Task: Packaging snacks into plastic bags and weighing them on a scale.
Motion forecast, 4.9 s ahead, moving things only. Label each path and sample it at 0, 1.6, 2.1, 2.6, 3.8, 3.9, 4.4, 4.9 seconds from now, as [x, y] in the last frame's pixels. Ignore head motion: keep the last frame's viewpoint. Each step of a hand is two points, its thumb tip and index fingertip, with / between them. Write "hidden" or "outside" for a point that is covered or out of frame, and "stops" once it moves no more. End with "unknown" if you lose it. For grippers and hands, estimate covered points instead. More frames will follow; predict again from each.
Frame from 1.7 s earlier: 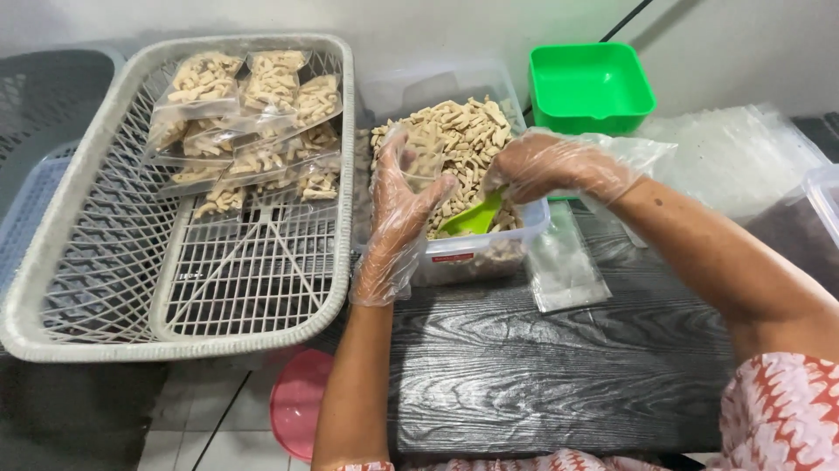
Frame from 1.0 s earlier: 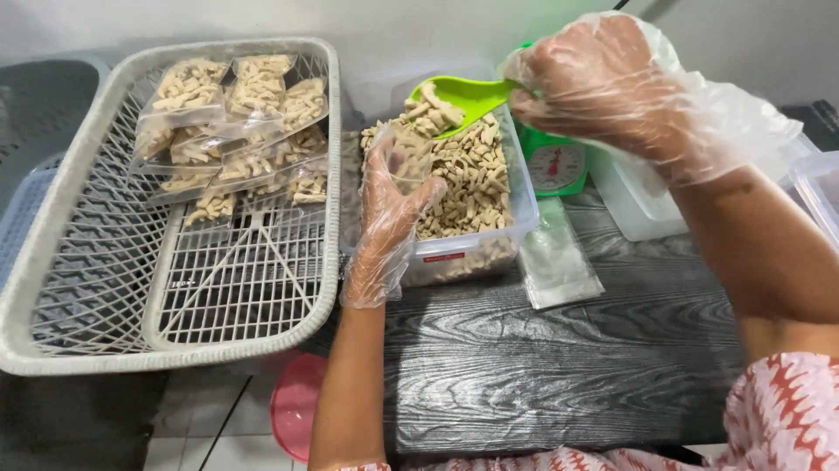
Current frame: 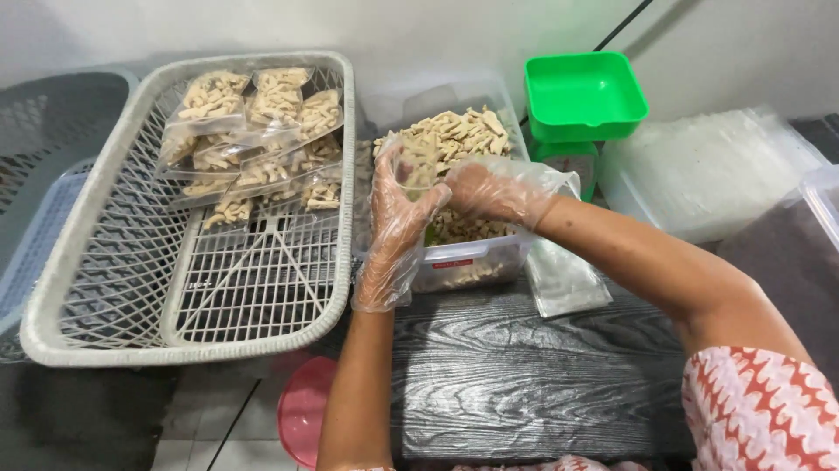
lime green plastic scoop: [431, 234] [436, 134] [432, 104] [435, 229] [476, 106] [455, 115] [426, 127] [458, 221]
left hand: [456, 184]/[403, 139] [451, 184]/[401, 136] [447, 181]/[403, 138] [451, 183]/[405, 143] [449, 185]/[399, 139] [449, 185]/[397, 137] [446, 183]/[393, 140] [442, 175]/[379, 135]
right hand: [453, 189]/[460, 197] [543, 76]/[537, 51] [473, 100]/[501, 103] [462, 181]/[468, 198] [527, 95]/[534, 97] [526, 82]/[539, 100] [493, 108]/[499, 140] [496, 209]/[497, 196]

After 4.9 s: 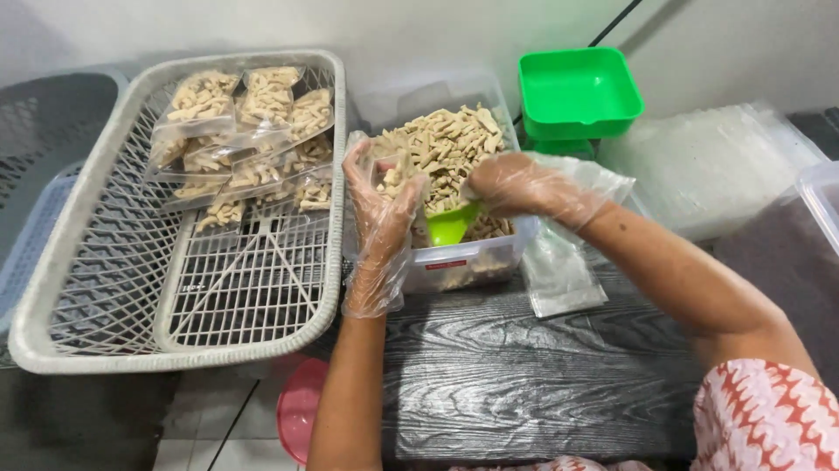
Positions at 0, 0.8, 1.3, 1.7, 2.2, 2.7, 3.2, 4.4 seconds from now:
lime green plastic scoop: [452, 222] [483, 236] stops
clear zip bag of snacks: [393, 175] [442, 173] [457, 179] [453, 184] [450, 189] [573, 56] [576, 96] [591, 56]
left hand: [433, 177]/[369, 137] [482, 214]/[427, 139] [484, 225]/[448, 152] [485, 221]/[453, 168] [485, 225]/[458, 176] [452, 193]/[438, 153] [459, 194]/[450, 164] [480, 199]/[459, 161]
right hand: [491, 210]/[491, 197] [462, 180]/[453, 122] [481, 151]/[477, 135] [468, 154]/[471, 151] [456, 172]/[456, 169] [633, 10]/[641, 17] [580, 99]/[596, 95] [661, 37]/[663, 40]

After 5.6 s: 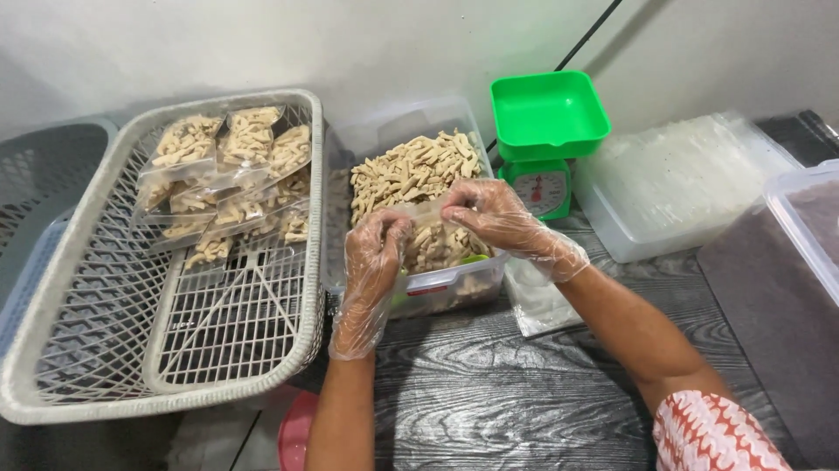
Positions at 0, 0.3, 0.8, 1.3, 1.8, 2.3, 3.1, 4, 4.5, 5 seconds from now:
clear zip bag of snacks: [433, 238] [429, 240] [431, 218] [268, 98] [195, 184] [161, 343] [194, 325] stops
empty clear zip bag: hidden hidden hidden hidden hidden hidden hidden [541, 276] [564, 232] [683, 142]
left hand: [406, 219]/[411, 223] [419, 228]/[417, 229] [386, 205]/[373, 212] [400, 223]/[396, 228] [421, 230]/[406, 220] [448, 255]/[417, 232] [421, 244]/[409, 235] [423, 220]/[413, 226] stops
right hand: [440, 212]/[438, 210] [431, 230]/[430, 222] [435, 191]/[443, 189] [284, 75]/[295, 86] [166, 133]/[190, 150] [148, 353]/[155, 350] [269, 235]/[268, 235] [545, 278]/[555, 247] [595, 236]/[603, 198] [732, 142]/[739, 127]

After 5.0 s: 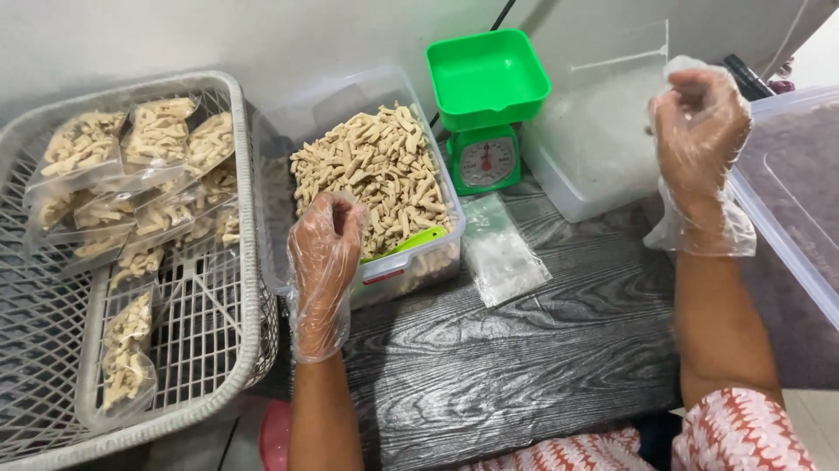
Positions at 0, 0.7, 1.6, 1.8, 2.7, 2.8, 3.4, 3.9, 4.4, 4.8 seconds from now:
lime green plastic scoop: [413, 242] [413, 242] [413, 242] [413, 242] [413, 242] [413, 242] [413, 242] [413, 242] [387, 248] [368, 253]
empty clear zip bag: [619, 98] [601, 125] hidden hidden hidden hidden hidden hidden hidden hidden
clear zip bag: hidden hidden [498, 248] [512, 237] [433, 140] [380, 152] [359, 199] [348, 200] [333, 206] [328, 203]
left hand: [358, 209]/[357, 216] [365, 208]/[354, 217] [364, 208]/[353, 217] [363, 206]/[353, 217] [372, 215]/[360, 194] [366, 218]/[354, 189] [362, 248]/[319, 164] [398, 241]/[296, 141] [377, 221]/[313, 163] [368, 216]/[309, 172]
right hand: [664, 94]/[669, 78] [574, 126]/[573, 125] [498, 234]/[513, 230] [512, 214]/[518, 212] [476, 109]/[484, 107] [424, 104]/[431, 104] [353, 147]/[345, 151] [346, 161]/[329, 161] [383, 230]/[385, 217] [377, 237]/[382, 224]

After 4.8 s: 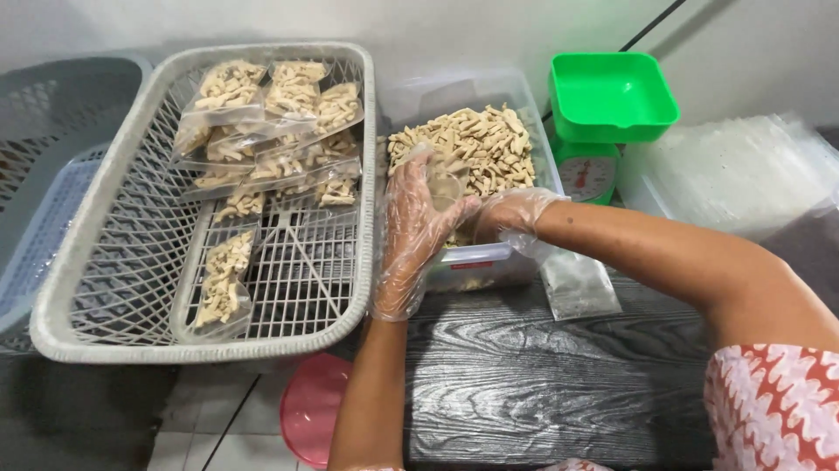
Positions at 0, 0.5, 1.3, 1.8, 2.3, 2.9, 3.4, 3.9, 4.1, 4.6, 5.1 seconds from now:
lime green plastic scoop: [452, 241] [465, 236] [487, 227] [508, 186] [469, 148] [473, 126] [460, 158] [485, 227] [490, 222] [506, 139] [432, 142]
clear zip bag: [444, 183] [434, 183] [442, 186] [440, 189] [442, 193] [435, 190] [427, 166] [430, 180] [432, 178] [433, 183] [436, 190]
left hand: [483, 201]/[431, 150] [475, 198]/[424, 150] [474, 213]/[430, 156] [466, 199]/[430, 150] [478, 208]/[420, 147] [445, 152]/[421, 146] [464, 175]/[414, 136] [472, 189]/[417, 138] [477, 194]/[416, 142] [470, 194]/[416, 142] [468, 190]/[416, 143]
right hand: [462, 228]/[467, 217] [500, 246]/[507, 235] [490, 217]/[505, 202] [539, 152]/[532, 158] [513, 113]/[536, 119] [531, 118]/[538, 136] [451, 199]/[450, 198] [498, 215]/[495, 204] [510, 208]/[507, 192] [548, 124]/[542, 118] [471, 121]/[515, 148]

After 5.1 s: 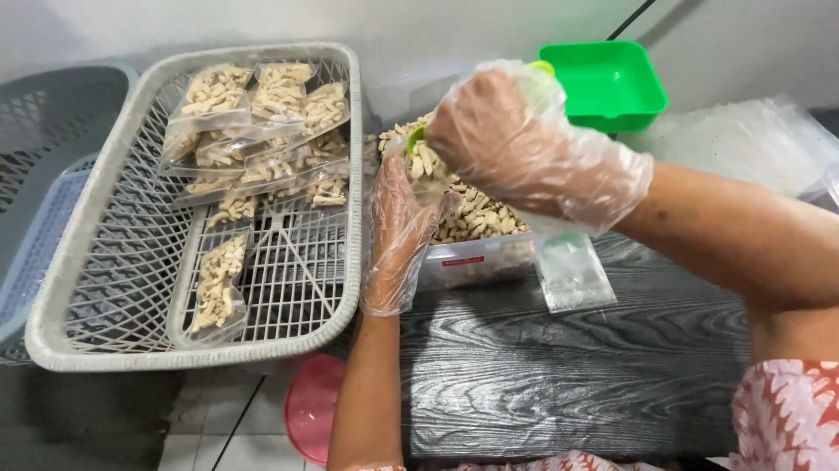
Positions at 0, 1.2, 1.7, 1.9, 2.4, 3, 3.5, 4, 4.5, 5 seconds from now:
lime green plastic scoop: [421, 137] [453, 172] [481, 217] [483, 213] [499, 127] [410, 136] [450, 121] [449, 228] [483, 212] [496, 120]
clear zip bag: [427, 186] [412, 166] [418, 169] [419, 172] [420, 172] [416, 183] [419, 174] stops
left hand: [459, 185]/[406, 139] [452, 171]/[387, 133] [460, 181]/[396, 139] [458, 182]/[395, 138] [456, 180]/[395, 134] [446, 178]/[401, 139] stops
right hand: [459, 115]/[503, 141] [419, 196]/[432, 199] [489, 196]/[494, 193] [502, 192]/[507, 189] [546, 93]/[540, 108] [456, 120]/[480, 150] [492, 105]/[502, 124] [445, 209]/[457, 208] [495, 199]/[502, 184] [543, 93]/[572, 94]

